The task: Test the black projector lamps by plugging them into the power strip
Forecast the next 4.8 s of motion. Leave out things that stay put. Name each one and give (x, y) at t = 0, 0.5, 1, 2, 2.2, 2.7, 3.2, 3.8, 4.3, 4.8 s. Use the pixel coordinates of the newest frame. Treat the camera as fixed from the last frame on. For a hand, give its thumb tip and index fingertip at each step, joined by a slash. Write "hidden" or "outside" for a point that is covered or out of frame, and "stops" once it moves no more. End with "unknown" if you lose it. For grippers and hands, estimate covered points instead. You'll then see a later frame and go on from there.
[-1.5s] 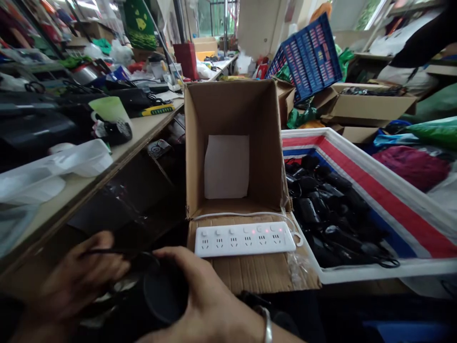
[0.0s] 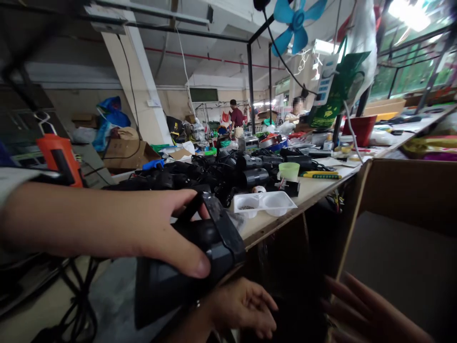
black projector lamp: (187, 262) (236, 300) outside outside outside outside outside outside hidden outside
left hand: (284, 314)/(268, 284) (184, 299)/(205, 239) unknown

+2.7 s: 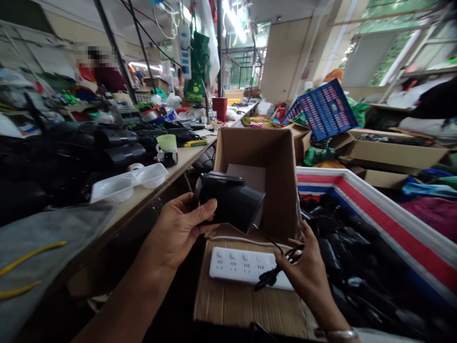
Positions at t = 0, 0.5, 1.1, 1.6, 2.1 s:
black projector lamp: (228, 202) (233, 187) (266, 194) (279, 202) (246, 210)
left hand: (220, 202)/(202, 205) (223, 186)/(212, 193) (253, 193)/(244, 199) (260, 198)/(251, 207) (231, 208)/(230, 213)
right hand: (279, 247)/(304, 221) (301, 271)/(302, 276) (257, 284)/(254, 281) (268, 254)/(268, 254) (299, 269)/(292, 262)

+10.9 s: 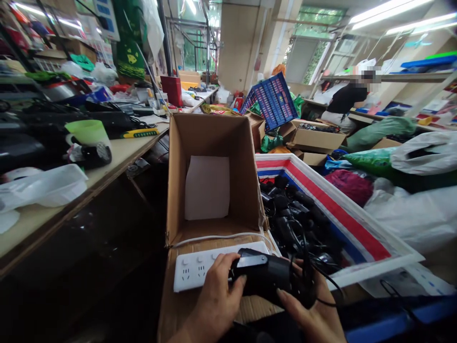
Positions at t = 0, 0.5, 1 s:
black projector lamp: (263, 273) (259, 266) (224, 259)
left hand: (246, 282)/(246, 264) (271, 308)/(265, 292) (229, 270)/(224, 266)

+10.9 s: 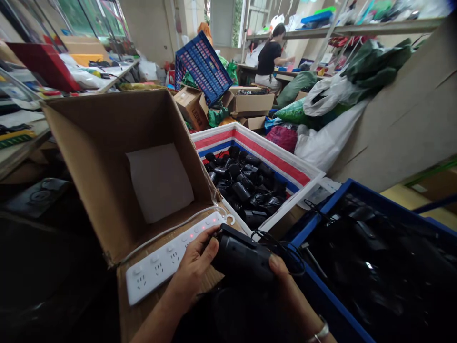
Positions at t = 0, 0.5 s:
right hand: (270, 253)/(256, 251) (268, 243)/(250, 270)

